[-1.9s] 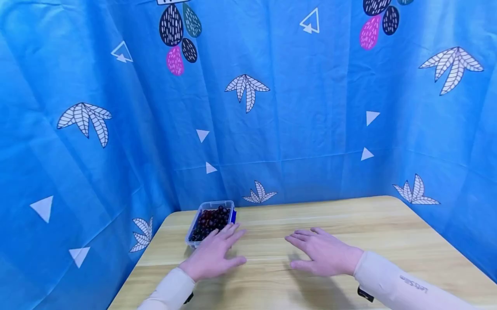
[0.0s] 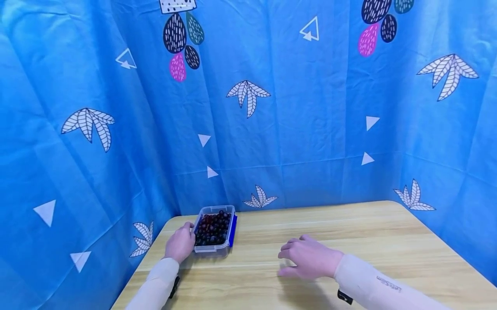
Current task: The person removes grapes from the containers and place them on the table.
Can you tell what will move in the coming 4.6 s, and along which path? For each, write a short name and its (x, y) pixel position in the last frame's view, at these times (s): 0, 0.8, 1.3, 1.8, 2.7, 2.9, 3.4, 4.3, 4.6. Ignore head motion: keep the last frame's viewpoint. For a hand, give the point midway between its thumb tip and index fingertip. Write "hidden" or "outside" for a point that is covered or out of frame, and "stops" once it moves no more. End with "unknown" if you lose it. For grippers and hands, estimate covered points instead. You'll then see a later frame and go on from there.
clear plastic container with blue clips: (214, 231) (214, 232) (214, 229) (214, 231) (221, 236) (224, 238) (232, 241) (246, 246) (250, 248)
bunch of black grapes: (212, 235) (212, 236) (212, 234) (212, 236) (220, 240) (224, 241) (230, 245) (245, 251) (249, 252)
bunch of red-purple grapes: (220, 222) (219, 222) (219, 221) (219, 222) (227, 226) (230, 227) (236, 229) (251, 234) (255, 235)
left hand: (188, 231) (187, 230) (188, 230) (188, 230) (195, 236) (198, 237) (205, 240) (218, 245) (223, 247)
right hand: (275, 267) (245, 242) (227, 229) (223, 222) (231, 227) (234, 229) (242, 232) (256, 237) (261, 238)

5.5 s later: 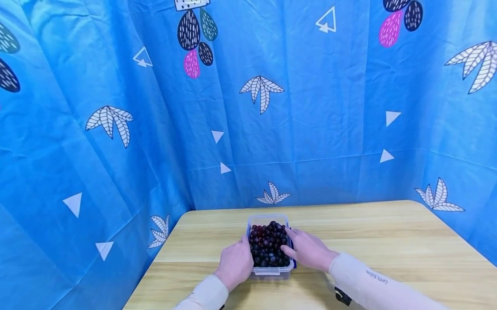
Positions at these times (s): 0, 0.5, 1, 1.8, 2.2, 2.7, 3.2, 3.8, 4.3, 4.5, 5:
left hand: (243, 245) (243, 246) (243, 244) (248, 231) stops
right hand: (281, 238) (281, 239) (281, 239) (281, 239) (281, 239) (273, 241) (258, 248) (255, 259) (251, 261) (250, 261) (257, 265)

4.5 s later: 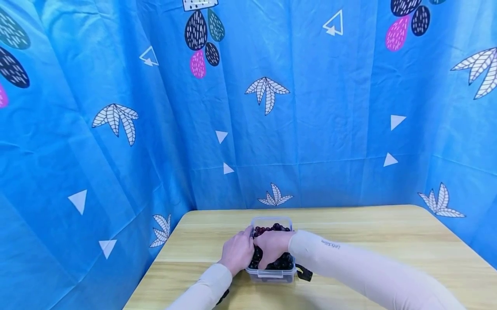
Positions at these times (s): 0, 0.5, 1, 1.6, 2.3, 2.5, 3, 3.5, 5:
bunch of black grapes: (270, 257) (271, 257) (270, 257) (269, 254) (271, 246) (273, 243) (276, 235) (293, 232) (313, 248)
right hand: (253, 261) (260, 266) (257, 262) (255, 255) (260, 234) (261, 231) (265, 219) (279, 214) (301, 229)

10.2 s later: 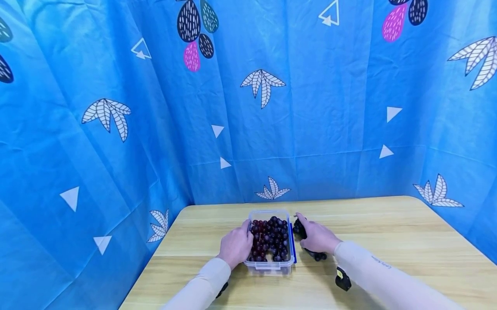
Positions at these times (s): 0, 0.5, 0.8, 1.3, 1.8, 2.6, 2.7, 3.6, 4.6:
bunch of black grapes: (308, 239) (306, 239) (308, 239) (311, 238) (309, 238) (307, 239) (307, 239) (307, 249) (307, 249)
right hand: (296, 229) (296, 230) (297, 229) (297, 225) (300, 224) (296, 220) (295, 219) (272, 220) (265, 223)

